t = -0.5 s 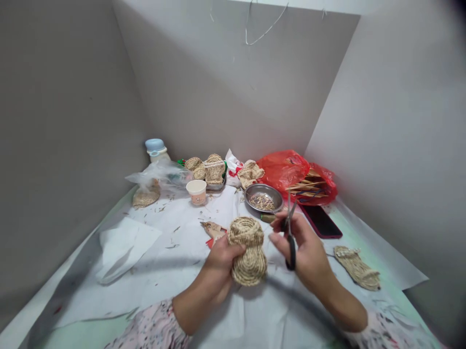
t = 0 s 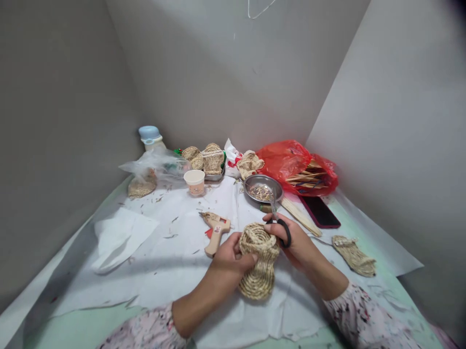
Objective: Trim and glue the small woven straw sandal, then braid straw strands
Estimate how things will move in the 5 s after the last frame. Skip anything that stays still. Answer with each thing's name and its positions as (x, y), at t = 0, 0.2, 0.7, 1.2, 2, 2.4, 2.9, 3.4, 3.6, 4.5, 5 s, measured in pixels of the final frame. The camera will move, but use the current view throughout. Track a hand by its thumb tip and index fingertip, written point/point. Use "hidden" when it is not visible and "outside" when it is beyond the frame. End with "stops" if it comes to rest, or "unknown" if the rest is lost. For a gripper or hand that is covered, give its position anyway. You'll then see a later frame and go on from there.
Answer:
small woven straw sandal: (258, 261) (259, 255) (257, 248) (257, 248) (257, 248) (253, 241) (251, 241) (254, 235) stops
black-handled scissors: (277, 224) (275, 220) (284, 219) (283, 235) (294, 230) stops
left hand: (259, 256)/(254, 236) (246, 251)/(242, 232) (254, 263)/(252, 260) (254, 273)/(257, 273) (252, 261)/(255, 264) (244, 226)/(248, 226) (242, 225)/(246, 224) (241, 218)/(239, 213) (248, 227)/(242, 216) (250, 237)/(253, 214) (247, 227)/(243, 209)
right hand: (266, 227)/(266, 221) (262, 223)/(263, 219) (275, 223)/(280, 213) (285, 240)/(286, 230) (277, 243)/(268, 236) (261, 226)/(255, 221) (258, 228)/(252, 218) (268, 224)/(265, 212) (268, 224)/(266, 213) (265, 226)/(266, 226) (282, 212)/(275, 209)

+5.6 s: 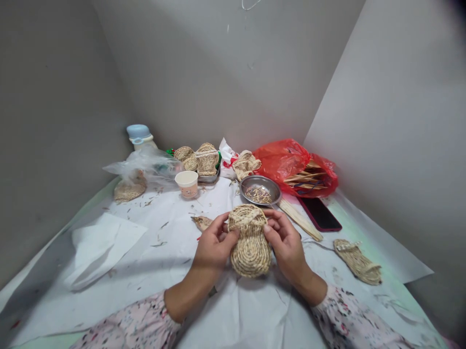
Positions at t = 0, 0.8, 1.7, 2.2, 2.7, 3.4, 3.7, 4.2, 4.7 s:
small woven straw sandal: (249, 240) (253, 253) (252, 257) (253, 247) (250, 241) (247, 252) (251, 265) stops
left hand: (240, 229)/(236, 213) (233, 219)/(234, 220) (237, 221)/(237, 229) (229, 214)/(228, 213) (240, 231)/(231, 220) (234, 235)/(238, 231) (238, 249)/(242, 251) stops
right hand: (265, 226)/(263, 215) (262, 232)/(258, 221) (262, 236)/(257, 224) (264, 227)/(263, 217) (263, 228)/(263, 220) (264, 227)/(261, 223) (260, 233)/(257, 235) (259, 242)/(256, 243) (256, 240)/(252, 241)

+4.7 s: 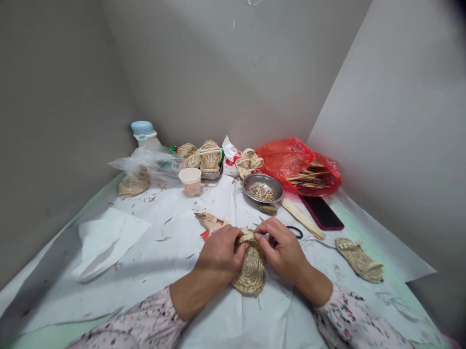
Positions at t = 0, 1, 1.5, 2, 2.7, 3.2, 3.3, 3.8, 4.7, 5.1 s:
small woven straw sandal: (250, 262) (250, 261) (251, 259) (252, 259) (253, 260) (253, 259) (253, 260) (249, 261) (253, 252) (251, 244)
left hand: (243, 244)/(242, 248) (243, 238)/(245, 234) (243, 238)/(245, 234) (248, 237)/(246, 236) (247, 236)/(249, 231) (246, 236)/(248, 235) (246, 236)/(248, 234) (236, 237)/(243, 219) (246, 241)/(243, 221) (247, 229)/(238, 215)
right hand: (259, 236)/(255, 237) (258, 240)/(252, 235) (267, 230)/(262, 226) (262, 231)/(256, 232) (264, 238)/(263, 241) (266, 232)/(263, 233) (267, 232)/(261, 231) (268, 241)/(256, 235) (274, 236)/(269, 232) (281, 227)/(278, 220)

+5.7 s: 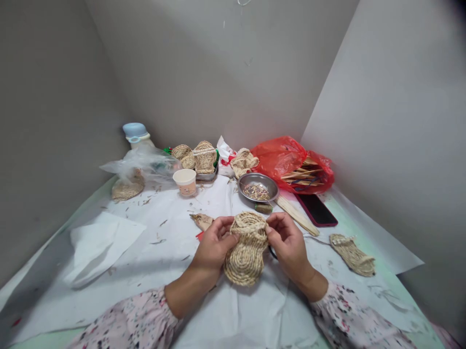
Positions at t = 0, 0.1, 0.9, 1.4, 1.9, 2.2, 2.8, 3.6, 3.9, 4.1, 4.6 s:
small woven straw sandal: (247, 249) (247, 249) (253, 270) (250, 271) (250, 270) (250, 267) stops
left hand: (244, 234)/(236, 222) (244, 235)/(236, 223) (241, 251)/(246, 239) (243, 248)/(248, 244) (246, 248)/(245, 247) (246, 243)/(246, 244) (243, 240)/(247, 241) (250, 244)/(246, 241) stops
right hand: (267, 228)/(268, 225) (267, 228)/(268, 225) (259, 240)/(253, 240) (257, 243)/(250, 243) (256, 242)/(248, 239) (257, 240)/(250, 238) (259, 240)/(253, 240) (257, 239)/(250, 242) (260, 245)/(250, 242) (259, 244)/(249, 242) (258, 243)/(247, 236)

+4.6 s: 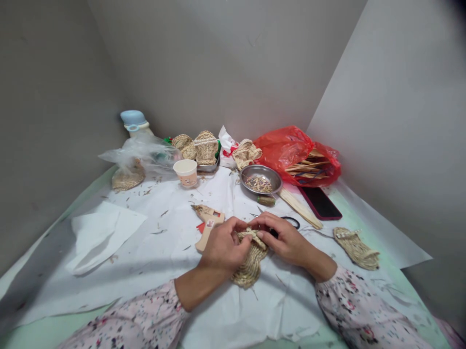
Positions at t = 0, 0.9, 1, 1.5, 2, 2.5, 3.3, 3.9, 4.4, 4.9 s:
small woven straw sandal: (250, 256) (250, 256) (249, 256) (250, 255) (252, 254) (248, 238) (248, 233) (232, 213) (230, 211) (255, 245)
left hand: (251, 236)/(249, 234) (251, 235)/(249, 231) (252, 236)/(249, 233) (249, 235)/(248, 233) (247, 235)/(249, 230) (235, 217)/(236, 214) (231, 212)/(229, 208) (211, 195)/(209, 191) (209, 193)/(208, 189) (235, 223)/(240, 216)
right hand: (259, 235)/(248, 228) (261, 234)/(250, 233) (262, 235)/(251, 233) (261, 240)/(263, 236) (267, 237)/(257, 233) (273, 233)/(266, 227) (271, 222)/(264, 213) (254, 240)/(264, 264) (268, 216)/(263, 215) (259, 228)/(253, 216)

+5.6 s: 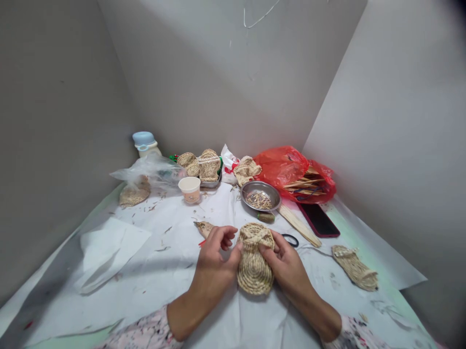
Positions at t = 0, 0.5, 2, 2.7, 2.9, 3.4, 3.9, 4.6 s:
small woven straw sandal: (256, 259) (260, 252) (256, 264) (257, 265) (256, 259) (251, 270) stops
left hand: (239, 244)/(239, 235) (244, 244)/(239, 237) (250, 252)/(244, 255) (251, 253)/(245, 257) (249, 253)/(242, 246) (248, 253)/(247, 256) (245, 252)/(243, 254) (243, 251)/(242, 250)
right hand: (260, 245)/(258, 231) (268, 241)/(267, 226) (264, 238)/(259, 246) (268, 240)/(263, 245) (267, 242)/(263, 247) (257, 249)/(252, 253) (262, 252)/(260, 245) (256, 251)/(257, 254)

